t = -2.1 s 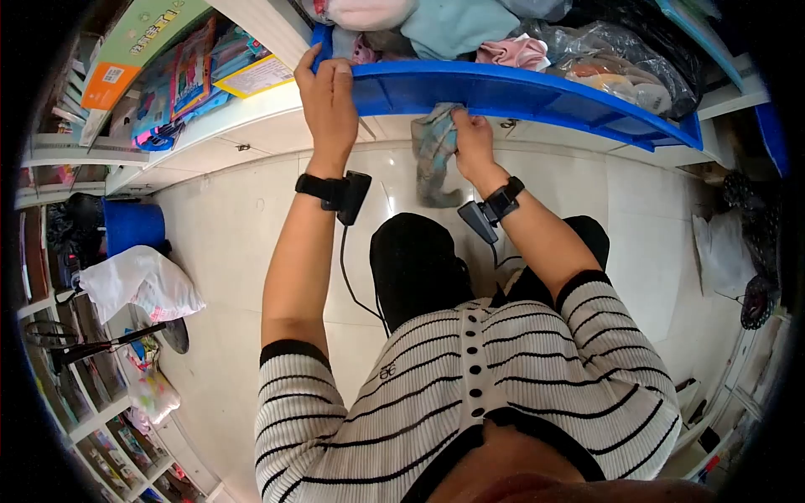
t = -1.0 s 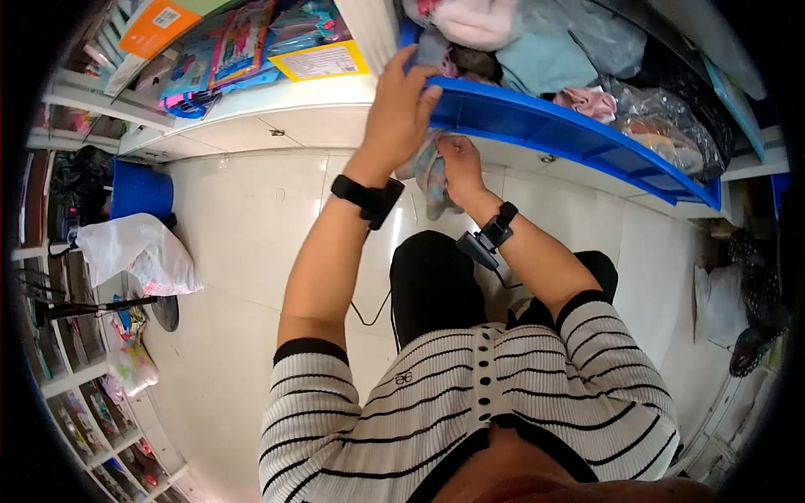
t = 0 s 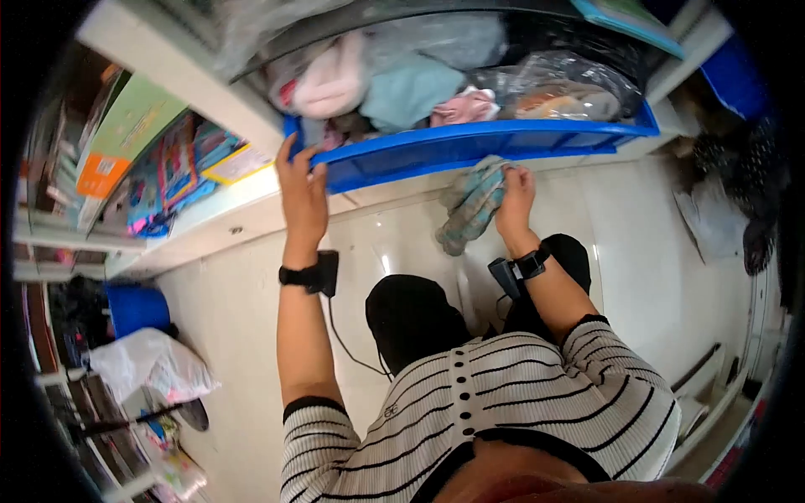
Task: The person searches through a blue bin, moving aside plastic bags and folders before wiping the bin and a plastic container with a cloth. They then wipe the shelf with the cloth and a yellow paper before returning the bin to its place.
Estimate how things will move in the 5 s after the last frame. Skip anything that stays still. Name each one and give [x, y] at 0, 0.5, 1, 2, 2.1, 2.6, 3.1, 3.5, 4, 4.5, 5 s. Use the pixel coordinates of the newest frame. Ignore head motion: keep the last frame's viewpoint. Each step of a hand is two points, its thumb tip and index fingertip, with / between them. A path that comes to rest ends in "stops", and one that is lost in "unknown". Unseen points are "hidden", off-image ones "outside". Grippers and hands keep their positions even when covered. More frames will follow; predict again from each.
gray and blue checked cloth: [473, 201] [550, 168] [548, 187] [594, 157] [601, 147] [623, 189] [661, 191] [648, 175] [733, 298] [713, 216] [688, 168]
left hand: [322, 164]/[318, 148] [335, 161]/[320, 149] [338, 160]/[322, 146] [341, 164]/[313, 155] [338, 165]/[309, 154] [335, 167]/[312, 153] [340, 168]/[315, 153] [335, 165]/[314, 153] [342, 166]/[321, 155] [336, 167]/[314, 159] [545, 106]/[540, 89]
right hand: [507, 168]/[509, 172] [577, 139]/[576, 140] [577, 144]/[575, 143] [605, 136]/[635, 131] [604, 135]/[639, 132] [657, 176]/[661, 174] [695, 179]/[695, 177] [729, 200]/[729, 199] [772, 288]/[770, 282] [764, 224]/[761, 213] [718, 161]/[713, 152]

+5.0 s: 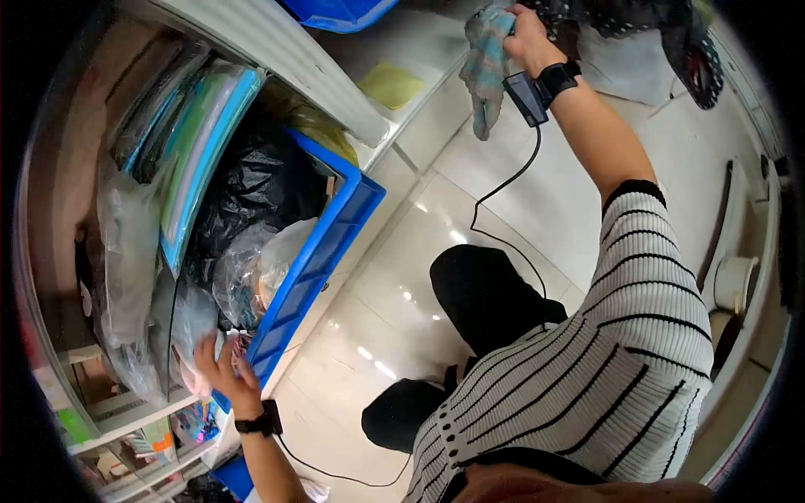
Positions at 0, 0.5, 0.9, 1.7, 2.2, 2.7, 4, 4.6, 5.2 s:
gray and blue checked cloth: [485, 63] [442, 82] [470, 75] [453, 170] [423, 94] [437, 117] [462, 123] [500, 121] [466, 139]
yellow paper: [391, 86] [391, 86] [396, 72] [389, 164] [388, 160] [391, 160] [395, 159] [383, 162] [372, 163]
clear round plastic container: hidden hidden hidden hidden hidden [372, 70] [408, 83] [442, 80] [408, 89]
left hand: [236, 354]/[228, 338] [374, 188]/[382, 153] [380, 178]/[384, 149] [367, 190]/[388, 161] [369, 188]/[387, 160] [373, 186]/[392, 159] [377, 182]/[393, 156] [368, 188]/[380, 164] [378, 188]/[378, 170]
right hand: [512, 9]/[497, 6] [418, 37]/[420, 25] [420, 93]/[414, 80] [404, 122]/[405, 120] [344, 95]/[341, 94] [407, 80]/[394, 78] [438, 99]/[432, 96] [480, 98]/[478, 91] [464, 102]/[447, 101]

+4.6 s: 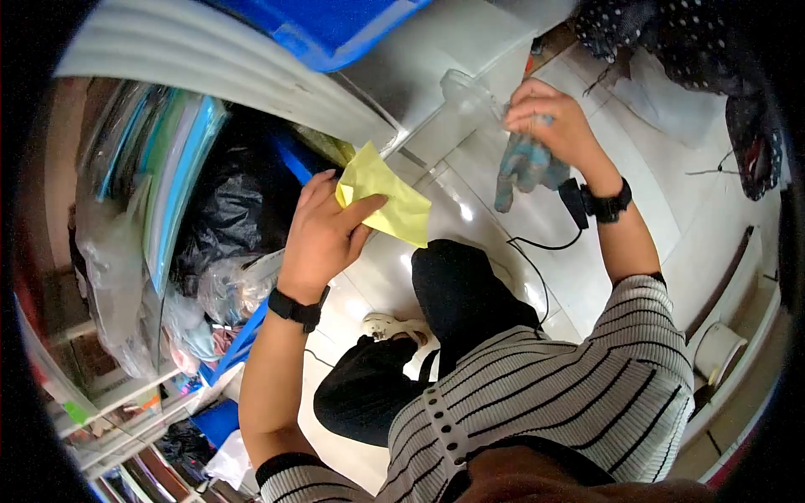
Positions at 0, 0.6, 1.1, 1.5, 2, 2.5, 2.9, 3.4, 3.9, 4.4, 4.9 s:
gray and blue checked cloth: [528, 163] [485, 186] [532, 167] [550, 178] [462, 198] [456, 260] [475, 221] [520, 36] [429, 66] [415, 91] [406, 83]
yellow paper: [384, 196] [376, 194] [379, 184] [382, 179] [376, 185] [363, 185] [360, 186] [351, 164] [347, 150] stops
clear round plastic container: [470, 97] [427, 111] [536, 121] [530, 110] [442, 134] [388, 181] [390, 185] [390, 193] stops
left hand: [364, 220]/[381, 198] [375, 221]/[378, 201] [381, 212]/[377, 194] [379, 208]/[377, 189] [381, 208]/[370, 188] [357, 182]/[354, 169] [357, 179]/[356, 169] [355, 182]/[351, 175] [355, 182]/[353, 170] [353, 181]/[351, 165] [352, 178]/[350, 164]
right hand: [512, 130]/[511, 121] [492, 140]/[472, 139] [558, 118]/[551, 111] [539, 129]/[539, 124] [488, 165]/[471, 165] [448, 211]/[430, 214] [488, 155]/[500, 132] outside [417, 25]/[407, 7] [343, 64]/[330, 52] [352, 33]/[339, 24]

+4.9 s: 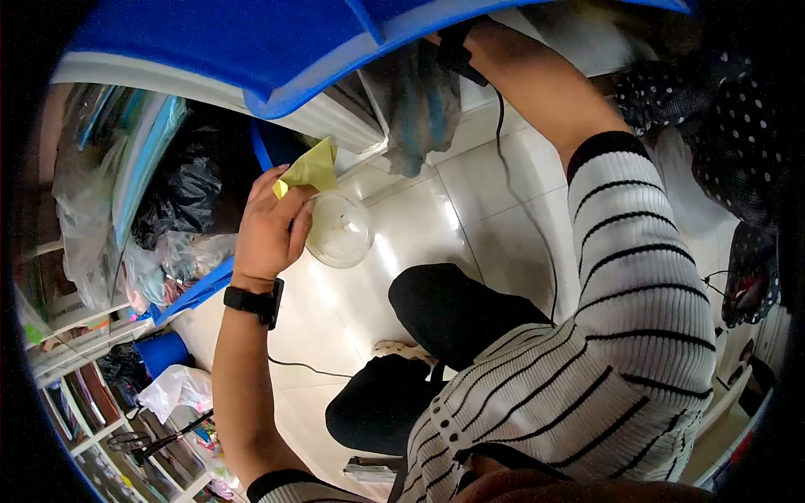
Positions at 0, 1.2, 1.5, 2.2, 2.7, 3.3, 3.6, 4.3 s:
gray and blue checked cloth: [420, 107] [421, 125] [450, 109] [513, 109] [427, 113] [398, 84] [586, 106] [408, 102]
right hand: [381, 37]/[373, 23] [365, 83]/[350, 72] [412, 82]/[403, 79] [511, 71]/[496, 60] [403, 75]/[390, 48] [383, 60]/[379, 48] [600, 93]/[597, 81] [399, 131]/[383, 115]

